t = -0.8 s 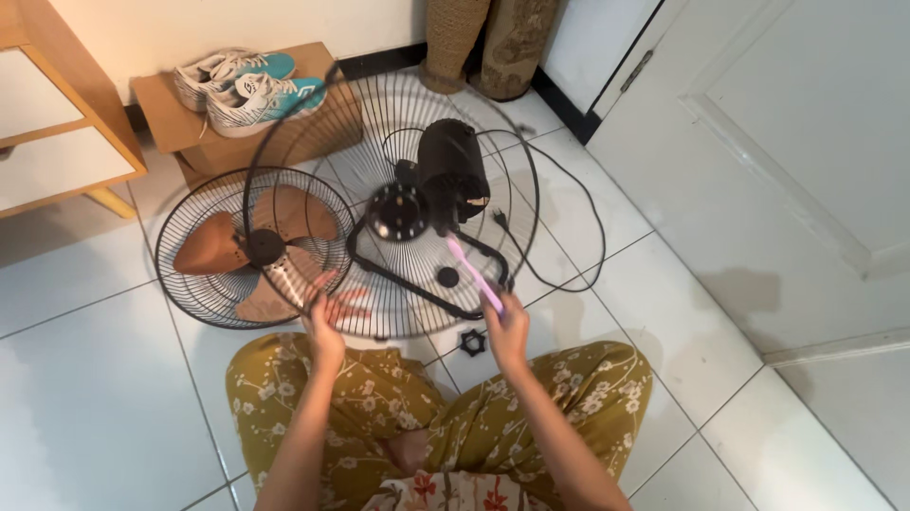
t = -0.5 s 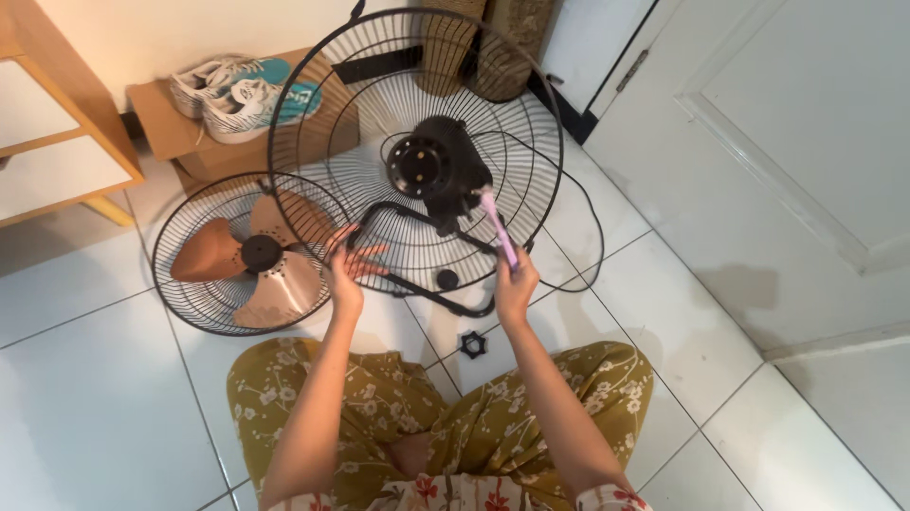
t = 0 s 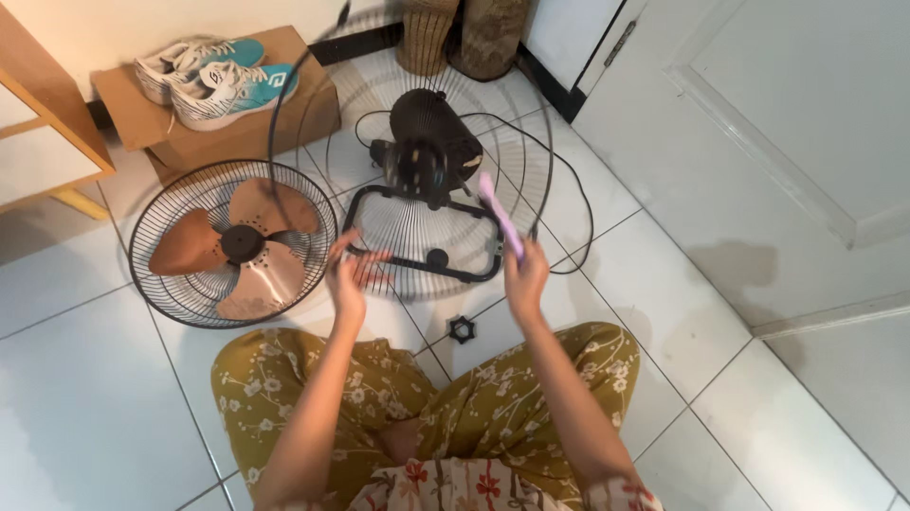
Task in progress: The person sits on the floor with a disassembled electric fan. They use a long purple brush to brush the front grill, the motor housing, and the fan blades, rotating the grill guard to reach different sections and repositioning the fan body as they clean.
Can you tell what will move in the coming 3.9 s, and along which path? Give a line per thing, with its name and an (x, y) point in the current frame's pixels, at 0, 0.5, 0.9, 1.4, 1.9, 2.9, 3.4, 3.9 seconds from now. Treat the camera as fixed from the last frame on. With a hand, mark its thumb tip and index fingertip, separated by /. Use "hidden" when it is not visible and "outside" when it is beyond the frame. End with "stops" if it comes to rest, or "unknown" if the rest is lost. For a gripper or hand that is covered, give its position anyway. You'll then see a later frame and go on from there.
black wire front fan grill: (414, 163) (391, 217) (400, 236) (385, 267) (435, 297) (438, 313) stops
long purple brush: (500, 217) (456, 268) (462, 288) (433, 327) (439, 311) (438, 298) (429, 297) (456, 273)
left hand: (347, 254)/(351, 227) (334, 301)/(337, 274) (340, 316)/(342, 296) (304, 333)/(315, 315) (352, 285)/(370, 290) (355, 293)/(351, 276) (355, 292)/(345, 273) (357, 289)/(342, 269)
right hand: (509, 246)/(512, 239) (478, 288)/(478, 275) (488, 310)/(489, 293) (461, 347)/(472, 350) (448, 324)/(465, 331) (440, 309)/(461, 319) (451, 305)/(472, 314) (462, 291)/(471, 298)

